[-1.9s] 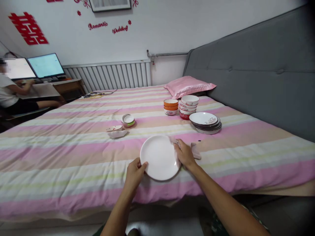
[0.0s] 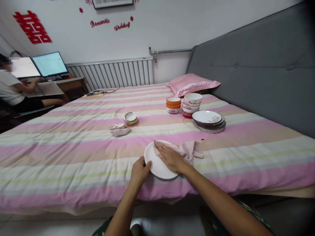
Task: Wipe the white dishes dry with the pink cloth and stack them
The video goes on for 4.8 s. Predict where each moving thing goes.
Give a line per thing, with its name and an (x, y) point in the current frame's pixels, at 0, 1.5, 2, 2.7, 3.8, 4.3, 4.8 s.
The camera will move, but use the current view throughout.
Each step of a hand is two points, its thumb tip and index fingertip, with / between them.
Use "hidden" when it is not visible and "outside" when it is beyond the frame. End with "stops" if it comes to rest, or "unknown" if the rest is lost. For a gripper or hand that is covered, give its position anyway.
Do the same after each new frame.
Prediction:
pink cloth: (185, 151) (191, 149) (193, 152) (183, 155) (183, 150) (185, 150) (185, 155)
right hand: (159, 156)/(156, 146) (176, 147)/(169, 145) (177, 156)/(174, 158) (169, 171)/(164, 173) (167, 146)/(164, 146) (175, 147)/(172, 147) (176, 159)/(173, 161)

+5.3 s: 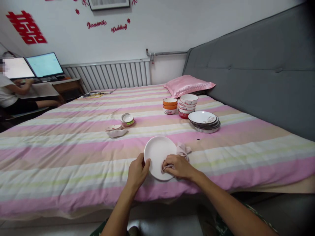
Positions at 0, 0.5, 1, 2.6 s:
pink cloth: (180, 155) (179, 154) (179, 154) (173, 147)
left hand: (149, 159)/(148, 161) (152, 161)/(150, 160) (150, 161)/(148, 164) (148, 161)/(140, 153)
right hand: (166, 169)/(163, 170) (154, 159)/(152, 159) (159, 144)/(158, 144) (182, 142)/(181, 139)

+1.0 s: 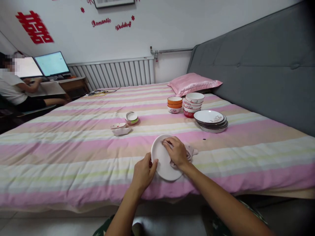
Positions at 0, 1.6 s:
pink cloth: (186, 153) (179, 146)
left hand: (156, 160)/(154, 162) (154, 160)/(146, 151)
right hand: (165, 143)/(164, 143) (189, 141)/(187, 137)

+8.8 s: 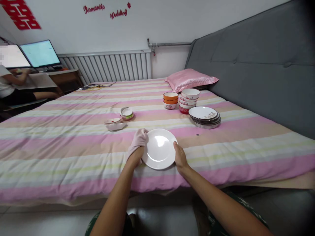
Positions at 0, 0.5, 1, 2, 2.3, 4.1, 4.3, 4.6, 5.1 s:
plain white plate: (159, 149) (163, 144) (166, 142) (160, 141) (165, 155) (168, 143) (165, 143) (166, 153) (166, 158)
pink cloth: hidden (139, 143) (140, 150) (138, 149) (136, 149) (143, 151) (141, 151) (139, 150) (139, 149)
right hand: (175, 142)/(168, 142) (179, 141)/(174, 140) (183, 141)/(178, 140) (179, 136)/(170, 136) (175, 138)/(169, 141) (182, 139)/(179, 140) (181, 136)/(174, 137) (177, 136)/(169, 141) (174, 141)/(169, 146)

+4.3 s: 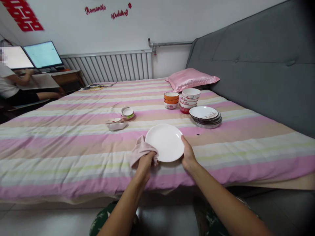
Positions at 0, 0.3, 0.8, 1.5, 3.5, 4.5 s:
plain white plate: (165, 143) (166, 153) (166, 158) (166, 149) (167, 153) (167, 145)
left hand: (156, 153)/(155, 157) (148, 154)/(148, 155) (148, 155)/(148, 154) (153, 152)/(152, 156) (150, 153)/(148, 153) (160, 155)/(162, 161)
right hand: (181, 136)/(175, 137) (177, 136)/(169, 141) (174, 141)/(170, 145) (179, 137)/(176, 140) (177, 137)/(173, 141) (183, 138)/(179, 140)

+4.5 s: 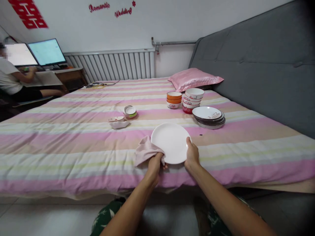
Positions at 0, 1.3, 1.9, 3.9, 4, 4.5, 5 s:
plain white plate: (171, 144) (171, 156) (171, 146) (169, 144) (169, 144) (170, 144) (166, 146)
pink cloth: (147, 150) (144, 148) (146, 149) (129, 136) (142, 141) (157, 152) (155, 152)
left hand: (163, 154)/(166, 159) (154, 153)/(153, 148) (159, 152)/(159, 155) (132, 140)/(135, 139) (151, 143)/(149, 138) (183, 160)/(181, 153) (171, 164)/(173, 161)
right hand: (187, 137)/(183, 139) (178, 140)/(175, 143) (183, 137)/(180, 139) (182, 138)/(178, 141) (181, 138)/(177, 141) (183, 139)/(183, 143) (181, 148)/(178, 146)

